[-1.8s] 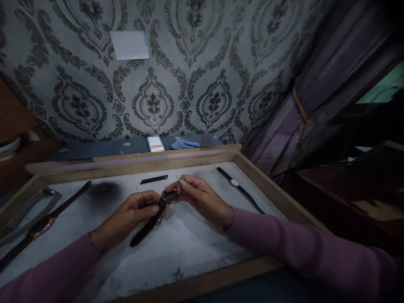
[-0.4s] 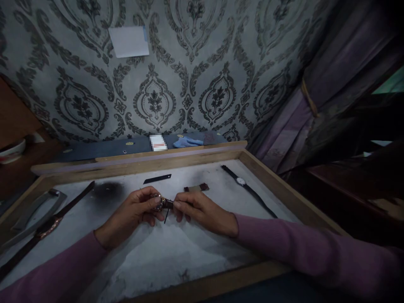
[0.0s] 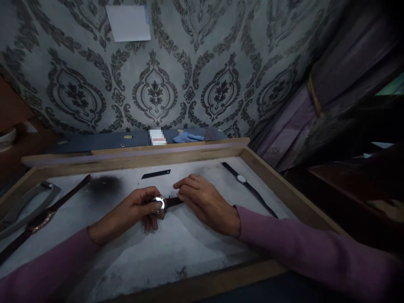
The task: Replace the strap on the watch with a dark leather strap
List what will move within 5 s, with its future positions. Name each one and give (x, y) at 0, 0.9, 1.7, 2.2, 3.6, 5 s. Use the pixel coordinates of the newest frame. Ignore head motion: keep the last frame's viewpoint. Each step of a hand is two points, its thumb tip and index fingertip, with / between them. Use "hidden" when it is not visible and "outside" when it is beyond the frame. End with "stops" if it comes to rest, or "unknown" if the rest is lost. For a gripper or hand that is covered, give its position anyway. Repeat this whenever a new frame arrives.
long dark leather strap: (174, 202) (175, 205) (173, 204) (173, 205) (173, 206) (177, 212)
left hand: (169, 204)/(161, 209) (169, 203)/(161, 207) (167, 202)/(161, 207) (167, 202)/(162, 208) (168, 205)/(164, 212) (170, 211)/(164, 217)
right hand: (178, 194)/(178, 202) (173, 198)/(173, 211) (174, 201)/(172, 213) (174, 201)/(173, 214) unknown

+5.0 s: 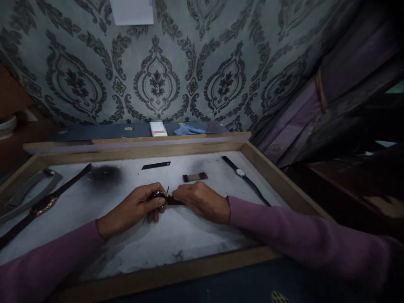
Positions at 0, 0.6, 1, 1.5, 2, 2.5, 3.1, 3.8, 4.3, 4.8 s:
round metal watch case: (160, 198) (162, 199) (162, 197) (162, 198) (162, 199) (163, 198) (163, 198) (162, 200) (158, 215) (157, 213)
long dark leather strap: (175, 201) (177, 201) (177, 200) (177, 201) (178, 201) (179, 204) (198, 218) (200, 211) (196, 213) (192, 208)
left hand: (169, 199)/(163, 205) (170, 199)/(166, 207) (171, 198)/(165, 205) (170, 202)/(165, 208) (170, 203)/(164, 211) (169, 201)/(164, 208) (171, 201)/(166, 208) (171, 200)/(163, 210) (177, 203)/(169, 212) (177, 197)/(164, 209)
right hand: (178, 197)/(178, 206) (180, 195)/(181, 205) (179, 195)/(182, 205) (177, 195)/(179, 205) (176, 195)/(176, 202) (175, 198)/(174, 206) (172, 201)/(175, 204) (175, 191)/(178, 196) (172, 196)/(174, 200) (179, 180)/(172, 181)

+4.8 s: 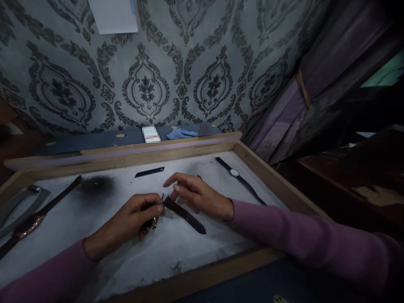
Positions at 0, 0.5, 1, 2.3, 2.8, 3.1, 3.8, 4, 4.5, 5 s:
round metal watch case: (150, 224) (149, 223) (149, 224) (149, 223) (152, 220) (154, 219) (150, 217) (147, 210) (148, 212) (149, 214)
long dark leather strap: (186, 215) (186, 213) (186, 213) (193, 213) (201, 208) (203, 207) (196, 203) (189, 202) (194, 201) (194, 201)
left hand: (170, 206)/(158, 218) (170, 204)/(158, 217) (169, 205)/(158, 217) (170, 204)/(163, 213) (168, 199)/(161, 212) (167, 200)/(162, 210) (163, 200)/(159, 208) (159, 204)/(158, 204) (150, 204)/(154, 209) (146, 218)/(153, 218)
right hand: (172, 187)/(164, 188) (169, 197)/(163, 200) (168, 196)/(164, 204) (168, 200)/(165, 203) (179, 201)/(175, 204) (181, 201)/(180, 202) (189, 194)/(188, 195) (193, 201)/(192, 199) (193, 194)/(192, 195) (198, 205)/(199, 202)

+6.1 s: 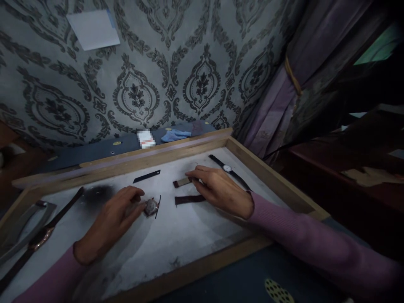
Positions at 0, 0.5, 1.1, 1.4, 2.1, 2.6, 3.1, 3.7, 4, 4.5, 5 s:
smartwatch with grey band: (41, 205) (41, 205) (41, 205) (41, 205) (41, 205) (41, 207) (92, 192) (113, 198) (83, 196) (67, 197) (67, 197)
left hand: (144, 204)/(144, 198) (152, 212)/(151, 210) (151, 213)/(150, 204) (153, 211)/(150, 202) (109, 191)/(112, 183) (46, 212)/(46, 218) (58, 217)/(75, 214) (78, 224)/(98, 211) (64, 221)/(75, 214) (4, 224)/(16, 222) (77, 211)/(83, 210)
right hand: (195, 181)/(184, 178) (181, 197)/(169, 198) (166, 197)/(161, 195) (164, 196)/(162, 194) (159, 192)/(161, 193) (159, 188)/(161, 189) (151, 201)/(151, 202) (135, 208)/(137, 210) (133, 218)/(137, 219) (132, 217)/(139, 216) (183, 180)/(180, 170)

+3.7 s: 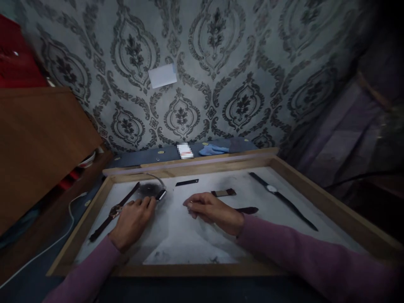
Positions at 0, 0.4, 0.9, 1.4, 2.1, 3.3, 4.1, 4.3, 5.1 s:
small silver metal tool: hidden hidden hidden (228, 188) hidden hidden (215, 211) (219, 201) hidden
smartwatch with grey band: (161, 195) (139, 189) (130, 188) stops
left hand: (143, 207)/(152, 202) (131, 203)/(136, 201) (104, 195)/(107, 196) (145, 197)/(145, 198) (193, 210)/(198, 207) (195, 208)/(196, 200) (191, 206)/(197, 199) (192, 206)/(196, 196) (198, 209)/(198, 205)
right hand: (185, 204)/(185, 207) (184, 211)/(184, 214) (187, 208)/(186, 212) (225, 190)/(221, 182) (227, 184)/(219, 177) (211, 232)/(205, 227) (215, 212)/(214, 214) (217, 202)/(219, 205) (228, 212)/(227, 206)

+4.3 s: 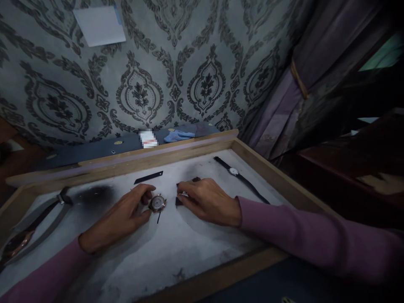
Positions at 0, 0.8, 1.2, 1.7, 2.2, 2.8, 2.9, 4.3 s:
short buckle strap with tan lining: (187, 184) (187, 184) (187, 184) (187, 184) (187, 184) (188, 184) (188, 184) (188, 193)
small silver metal tool: (183, 194) hidden hidden (189, 191) (189, 159) (196, 171) (195, 173) (192, 180)
left hand: (152, 207)/(157, 193) (160, 210)/(160, 204) (161, 211)/(163, 204) (162, 212)/(164, 204) (161, 213)/(164, 205) (161, 212)/(164, 206) (161, 213)/(164, 205) (165, 202)/(166, 185)
right hand: (181, 197)/(184, 199) (194, 205)/(193, 198) (193, 205)/(193, 201) (187, 185)/(196, 190) (191, 167)/(187, 160) (191, 181)/(191, 178) (193, 185)/(190, 179) (188, 195)/(197, 192)

